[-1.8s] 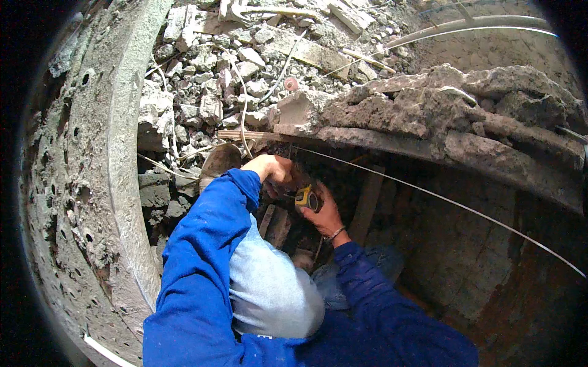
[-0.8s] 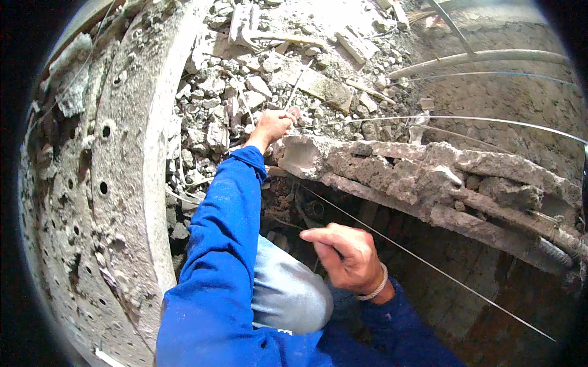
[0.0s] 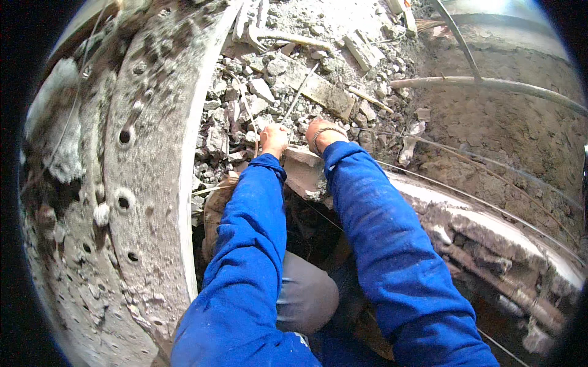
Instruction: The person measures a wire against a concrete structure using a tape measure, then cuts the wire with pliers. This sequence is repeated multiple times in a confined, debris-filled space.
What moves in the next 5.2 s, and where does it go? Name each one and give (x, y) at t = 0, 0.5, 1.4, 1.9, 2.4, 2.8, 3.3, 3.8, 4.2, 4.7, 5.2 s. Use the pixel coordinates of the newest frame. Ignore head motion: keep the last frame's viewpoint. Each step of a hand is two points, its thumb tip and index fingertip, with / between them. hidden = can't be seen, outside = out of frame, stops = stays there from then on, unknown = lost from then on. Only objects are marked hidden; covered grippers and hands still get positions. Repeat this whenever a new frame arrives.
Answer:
thin white string line: (464, 195) hidden hidden hidden hidden hidden hidden hidden hidden (470, 173) (470, 173)
left hand: (284, 132)/(285, 131) (288, 140)/(288, 141) (288, 136)/(286, 140) (287, 135)/(285, 141) (288, 134)/(286, 140) (290, 140)/(285, 140) (284, 145)/(283, 143) (281, 143)/(286, 140) (281, 141)/(286, 137) (286, 142)/(293, 139) (307, 134)/(312, 133)
right hand: (312, 134)/(314, 132) (313, 141)/(312, 140) (308, 142)/(310, 145) (309, 141)/(309, 145) (309, 144)/(309, 148) (311, 145)/(311, 150) (313, 151)/(315, 146) (314, 147)/(316, 141) (290, 123)/(294, 118) (235, 221)/(233, 215) (315, 222)/(323, 211)

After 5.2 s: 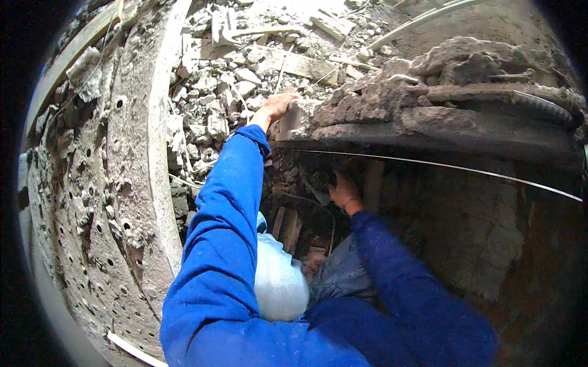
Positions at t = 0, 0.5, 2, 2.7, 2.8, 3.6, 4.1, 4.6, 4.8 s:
yellow tape measure: (322, 179) (315, 179) (316, 243) (308, 241) stops
left hand: (294, 99)/(300, 99) (289, 100)/(299, 99) (293, 91)/(287, 90) (301, 97)/(302, 88) stops
right hand: (328, 185)/(334, 173) (311, 189)/(315, 171) (307, 253)/(313, 232) (293, 252)/(310, 231) stops

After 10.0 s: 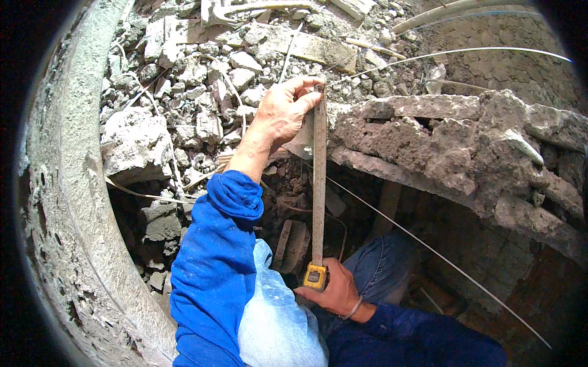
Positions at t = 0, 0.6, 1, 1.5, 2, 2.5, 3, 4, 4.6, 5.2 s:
yellow tape measure: (315, 277) (315, 277) (315, 278) (310, 227) (324, 230) (334, 202) hidden hidden hidden hidden
thin white string line: (446, 51) (446, 51) (446, 51) (446, 51) (443, 36) (453, 43) (502, 65) hidden hidden hidden
left hand: (318, 98)/(322, 88) (318, 99)/(321, 88) (319, 97)/(321, 87) (299, 148)/(294, 148) (260, 97)/(261, 100) (253, 102)/(253, 107) (260, 92)/(262, 96) (290, 111)/(290, 111) stops
right hand: (298, 290)/(317, 266) (296, 290)/(317, 266) (297, 289)/(318, 267) (298, 244)/(329, 191) (317, 246)/(335, 202) (326, 199)/(336, 191) (272, 78)/(271, 71) (312, 94)/(317, 99) (309, 90)/(315, 95) (305, 95)/(310, 99)

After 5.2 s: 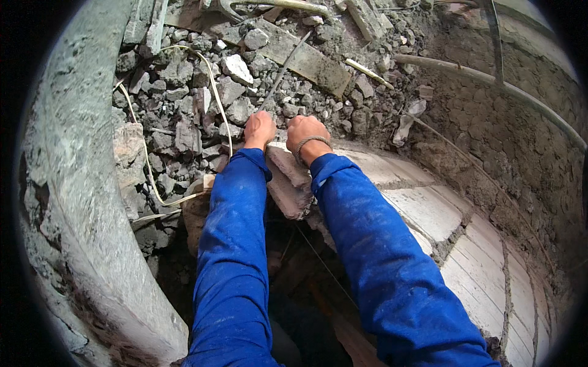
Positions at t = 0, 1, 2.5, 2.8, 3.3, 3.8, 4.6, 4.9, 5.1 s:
right hand: (292, 129)/(294, 129) (287, 131)/(289, 131) (287, 134)/(289, 130) (288, 134)/(291, 132) (287, 133)/(282, 124) (273, 134)/(278, 130) (281, 138)/(274, 127) stops

